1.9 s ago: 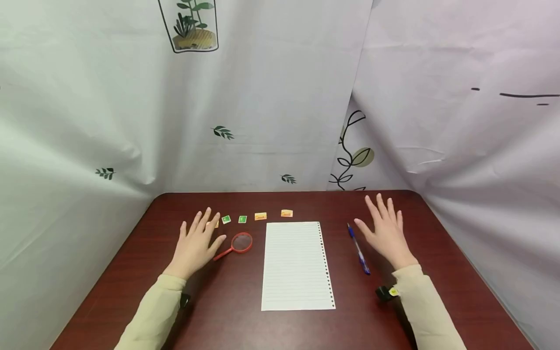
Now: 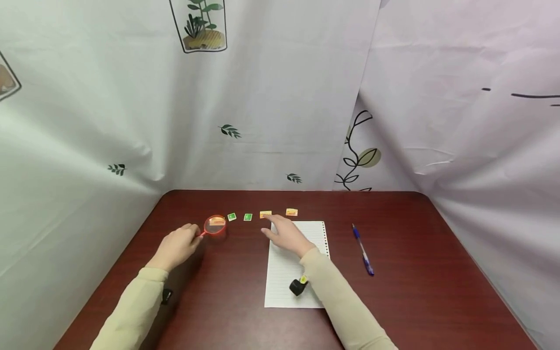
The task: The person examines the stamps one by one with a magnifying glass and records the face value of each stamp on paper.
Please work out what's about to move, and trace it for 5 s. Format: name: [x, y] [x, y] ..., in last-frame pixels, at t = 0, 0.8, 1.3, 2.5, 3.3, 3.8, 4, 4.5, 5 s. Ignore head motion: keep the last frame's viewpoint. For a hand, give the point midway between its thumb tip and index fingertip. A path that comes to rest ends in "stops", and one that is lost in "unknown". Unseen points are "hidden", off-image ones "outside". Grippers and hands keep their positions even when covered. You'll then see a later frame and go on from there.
red magnifying glass: [208, 230] [206, 217] [207, 219] [212, 223] [218, 216] [222, 228] [223, 233] [225, 244] [222, 247]
left hand: [193, 241] [189, 228] [189, 230] [196, 230] [202, 227] [206, 240] [207, 244] [209, 254] [207, 259]
right hand: [258, 224] [220, 230] [218, 231] [218, 234] [234, 227] [296, 203] [325, 202] [359, 216] [364, 229]

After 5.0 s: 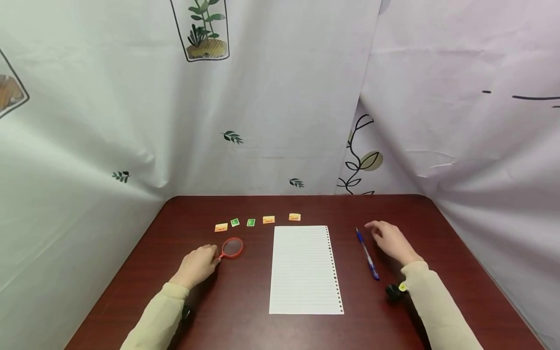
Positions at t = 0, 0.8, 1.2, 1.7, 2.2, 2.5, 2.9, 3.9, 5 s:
blue ballpoint pen: [367, 254] [367, 254] [366, 254] [343, 248] [343, 242] [349, 236] [345, 217] [315, 203] [294, 225]
left hand: [211, 264] [238, 250] [263, 255] [271, 266] stops
right hand: [368, 232] [362, 239] [358, 240] [354, 240] [360, 244] [365, 239] [358, 228] [305, 221] [278, 236]

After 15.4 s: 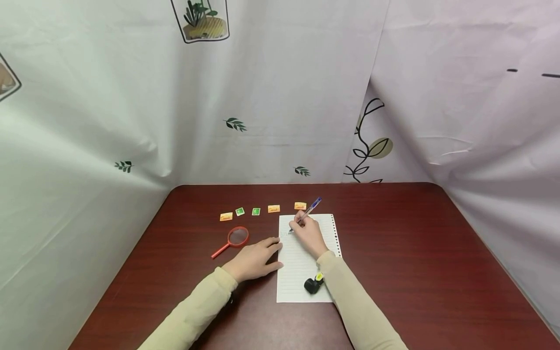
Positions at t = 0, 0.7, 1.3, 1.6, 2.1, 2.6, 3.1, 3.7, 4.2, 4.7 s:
blue ballpoint pen: [305, 216] [306, 215] [305, 215] [306, 215] [312, 213] [340, 211] [381, 232] [374, 240] stops
right hand: [289, 225] [289, 226] [289, 225] [290, 226] [294, 220] [321, 211] [366, 224] [369, 228] stops

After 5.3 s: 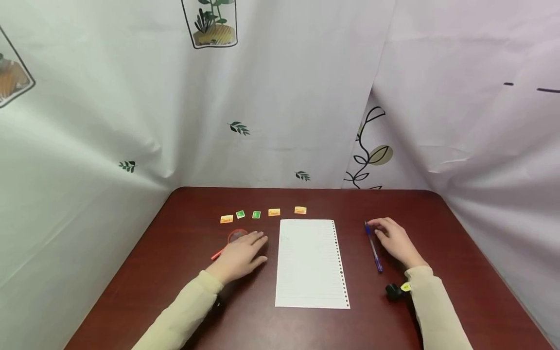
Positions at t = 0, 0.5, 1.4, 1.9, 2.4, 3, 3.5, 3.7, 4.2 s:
red magnifying glass: [231, 239] [231, 239] [229, 238] [223, 217] [227, 215] [230, 215] [230, 217] stops
left hand: [261, 250] [218, 251] [211, 247] [205, 226] [207, 223] [209, 222] [208, 223] [210, 225] [213, 225]
right hand: [372, 228] [343, 210] [285, 211] [258, 220] [244, 224] stops

